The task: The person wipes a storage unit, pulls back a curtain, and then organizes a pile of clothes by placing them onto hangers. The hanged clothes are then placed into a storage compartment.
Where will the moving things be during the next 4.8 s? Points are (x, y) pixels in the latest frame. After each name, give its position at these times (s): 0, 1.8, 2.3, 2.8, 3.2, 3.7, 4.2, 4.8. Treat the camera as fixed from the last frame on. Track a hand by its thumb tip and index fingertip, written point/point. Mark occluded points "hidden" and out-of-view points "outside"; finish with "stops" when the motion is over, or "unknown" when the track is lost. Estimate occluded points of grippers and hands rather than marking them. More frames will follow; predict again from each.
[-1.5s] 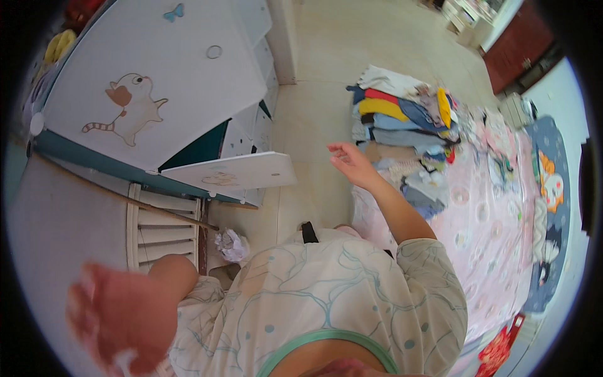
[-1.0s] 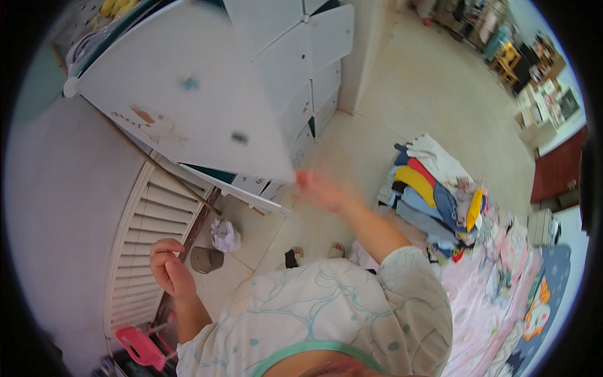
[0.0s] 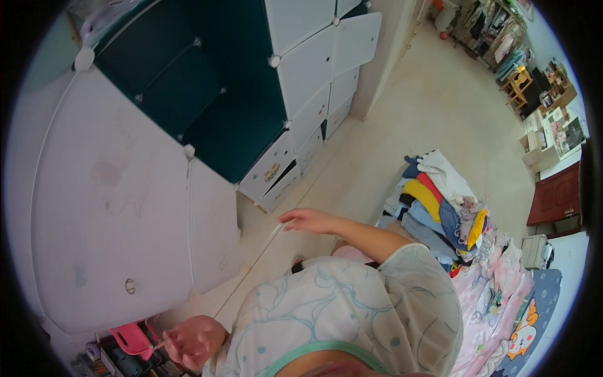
white cabinet door with purple sticker: (301, 21) (301, 21) outside (333, 17) (277, 80) (323, 69) stops
plain white cabinet door: (306, 71) (334, 39) (352, 30) (355, 71) (306, 123) (295, 137) stops
plain white cabinet door: (356, 42) (356, 42) (356, 42) (356, 42) (356, 42) (356, 42) (358, 46) (352, 82)
left hand: (201, 340)/(184, 343) (347, 33)/(337, 24) outside (374, 64)/(369, 57) (344, 142)/(330, 180) (316, 138)/(301, 156) (386, 86)/(378, 84) (406, 90)/(403, 87)
right hand: (290, 229)/(280, 220) (390, 50)/(387, 51) (385, 50)/(383, 52) (375, 53)/(369, 54) (374, 50)/(370, 52) (385, 25)/(381, 15) (393, 34)/(383, 26) (359, 20)/(349, 20)

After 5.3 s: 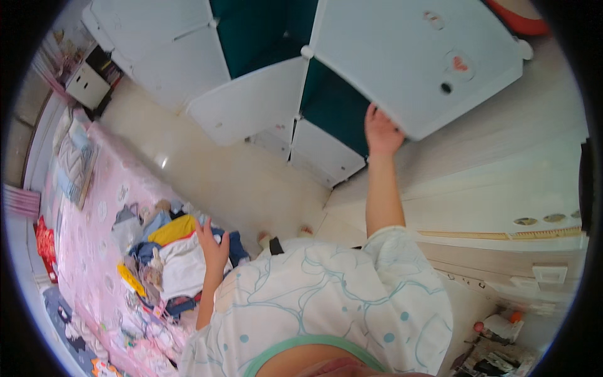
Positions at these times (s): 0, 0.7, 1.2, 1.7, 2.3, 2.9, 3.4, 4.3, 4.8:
plain white cabinet door: (250, 102) (246, 104) (249, 105) (257, 73) (254, 81) stops
white cabinet door with heart sticker: (415, 61) (221, 16) (231, 12) stops
yellow wet wipes pack: (131, 280) (131, 280) (131, 280) (131, 280) (131, 280) (131, 280) (128, 276) (147, 345) (175, 336)
left hand: (225, 234)/(208, 219) (219, 242)/(207, 227) (220, 262)/(205, 254) (270, 294)/(259, 295) (203, 309)/(196, 308) (137, 288)/(140, 286) (137, 273)/(129, 277) (151, 344)/(150, 343) (184, 338)/(177, 342)
right hand: (405, 118)/(397, 102) (262, 120)/(265, 91) (259, 79)/(243, 63) (256, 51)/(240, 36) (237, 155)/(219, 140) (235, 269)/(221, 264) (234, 277)/(225, 272) (177, 271)/(156, 264) (161, 273)/(144, 275)

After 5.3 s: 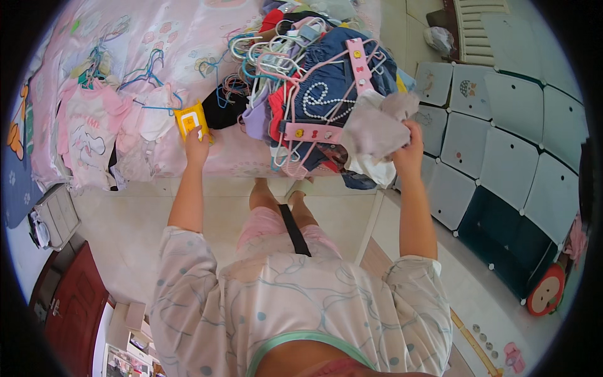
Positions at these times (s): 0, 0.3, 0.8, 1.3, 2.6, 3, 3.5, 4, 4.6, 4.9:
gray cloth with pearl-strap bunny purse: (379, 127) (380, 177) (365, 200) (290, 219) (157, 127) stops
white Hello Kitty overalls on pink hanger: (372, 168) (372, 168) (372, 168) (372, 168) (376, 137) (375, 135) (418, 158) (475, 255) (426, 280) (477, 261)
left hand: (205, 135)/(201, 128) (260, 172)/(264, 167) (326, 205)/(341, 203) (293, 236)/(269, 208) (208, 146)/(195, 130) (278, 140)/(274, 123) (282, 163)/(283, 158) (411, 224)/(415, 220) (436, 265)/(460, 241) (465, 244)/(479, 226)
right hand: (388, 136)/(396, 121) (385, 189)/(364, 178) (369, 208)/(347, 204) (295, 234)/(289, 223) (293, 114)/(299, 101) (287, 111)/(295, 99) (483, 220)/(480, 216) (501, 313)/(504, 309) (502, 314)/(501, 307) (523, 353)/(523, 345)

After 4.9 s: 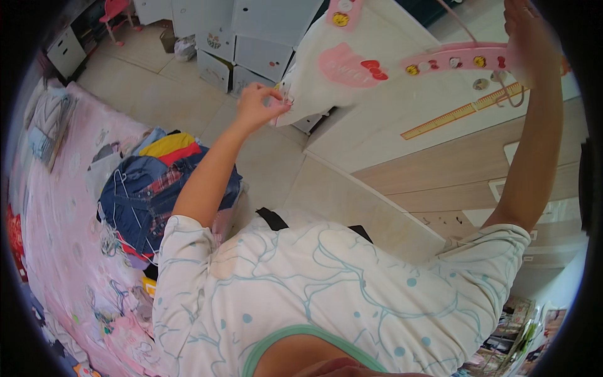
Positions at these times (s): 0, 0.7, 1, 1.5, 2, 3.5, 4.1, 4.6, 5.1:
white Hello Kitty overalls on pink hanger: (349, 80) (383, 104) (349, 75) (296, 162) (289, 140) hidden (247, 114) (260, 99) (252, 111)
plaid-trimmed denim overalls on white hanger: (165, 193) (165, 193) (165, 193) (165, 193) (177, 199) (207, 149) (254, 132) (235, 153) (226, 162)
blue denim skirt on white hanger: (127, 188) (127, 188) (127, 188) (127, 188) (127, 188) (127, 188) (127, 188) (150, 201) (168, 177)
left hand: (286, 111)/(274, 85) (270, 81)/(283, 73) (226, 96)/(236, 85) (209, 183)/(214, 185) (153, 253)/(151, 256) (321, 120)/(314, 125) (213, 205)/(215, 206) (137, 237)/(132, 246) (181, 222)/(178, 222)

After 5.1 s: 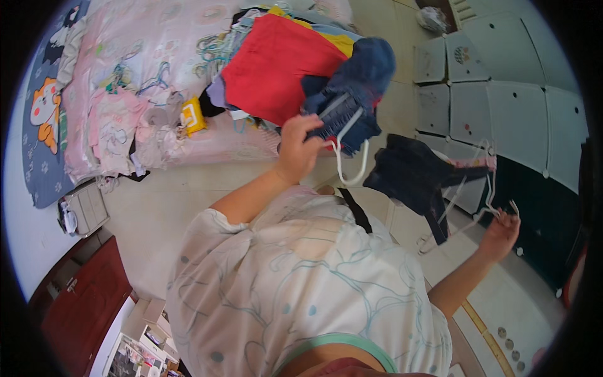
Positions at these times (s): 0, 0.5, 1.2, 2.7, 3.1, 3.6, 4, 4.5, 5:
plaid-trimmed denim overalls on white hanger: (415, 177) hidden hidden hidden (365, 140) (379, 157) hidden hidden hidden
blue denim skirt on white hanger: (351, 94) (413, 152) (433, 174) (414, 140) (416, 139) (430, 155) (465, 160) (462, 178) (500, 182)
red pants: (273, 66) (273, 66) (283, 70) (195, 103) (191, 110) stops
denim and cream overalls on blue hangers: (339, 116) (339, 116) (339, 116) (339, 116) (324, 101) (334, 106) (395, 139) (400, 156) (443, 151)
left hand: (318, 143)/(319, 143) (433, 200)/(439, 190) (238, 76)/(222, 72) (172, 88)/(169, 90) (230, 88)/(223, 83) (334, 103)/(333, 93) (460, 205)/(459, 196) (410, 197)/(415, 191) (262, 112)/(262, 108)
right hand: (518, 224)/(513, 221) (476, 180)/(475, 172) (509, 212)/(503, 208) (507, 174)/(500, 170) (506, 178)/(499, 182) (506, 202)/(501, 183) (490, 196)/(497, 183) (530, 203)/(522, 207) (544, 216)/(534, 217)

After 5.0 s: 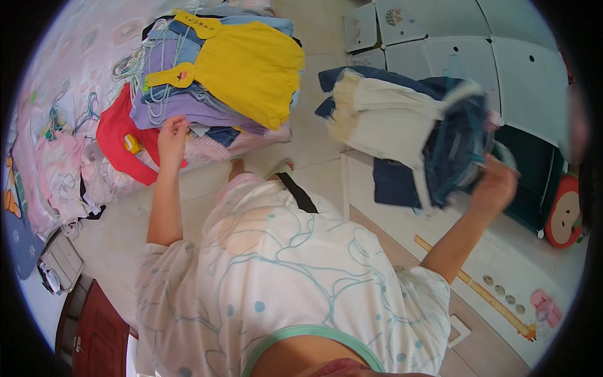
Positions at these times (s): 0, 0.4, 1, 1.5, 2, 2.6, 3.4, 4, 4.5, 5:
white Hello Kitty overalls on pink hanger: hidden hidden (391, 81) (421, 95) (415, 95) (426, 88) (410, 104) hidden hidden hidden
plaid-trimmed denim overalls on white hanger: hidden hidden hidden hidden (403, 114) (405, 106) (382, 126) hidden hidden hidden
blue denim skirt on white hanger: (448, 146) (404, 139) (466, 162) (506, 138) (478, 127) (502, 156) (484, 161) (458, 151) (428, 188) (416, 203)
denim and cream overalls on blue hangers: (386, 118) (347, 144) (409, 152) (439, 181) (426, 208) (432, 191) (412, 229) (379, 141) (350, 110) (317, 147)
left hand: (186, 123)/(186, 118) (163, 93)/(157, 87) (221, 67)/(213, 56) (394, 161)/(399, 146) (369, 279)/(378, 277) (367, 232)/(374, 234) (356, 243)/(380, 253) (311, 114)/(307, 103) (403, 143)/(402, 124) (413, 117)/(411, 116)
right hand: (505, 175)/(493, 177) (498, 168)/(486, 182) (529, 229)/(527, 237) (565, 246)/(565, 247) (554, 205)/(552, 203) (559, 249)/(554, 244) (552, 222)/(546, 213) (530, 185)/(532, 188) (497, 209)/(498, 215) (468, 230)/(460, 226)

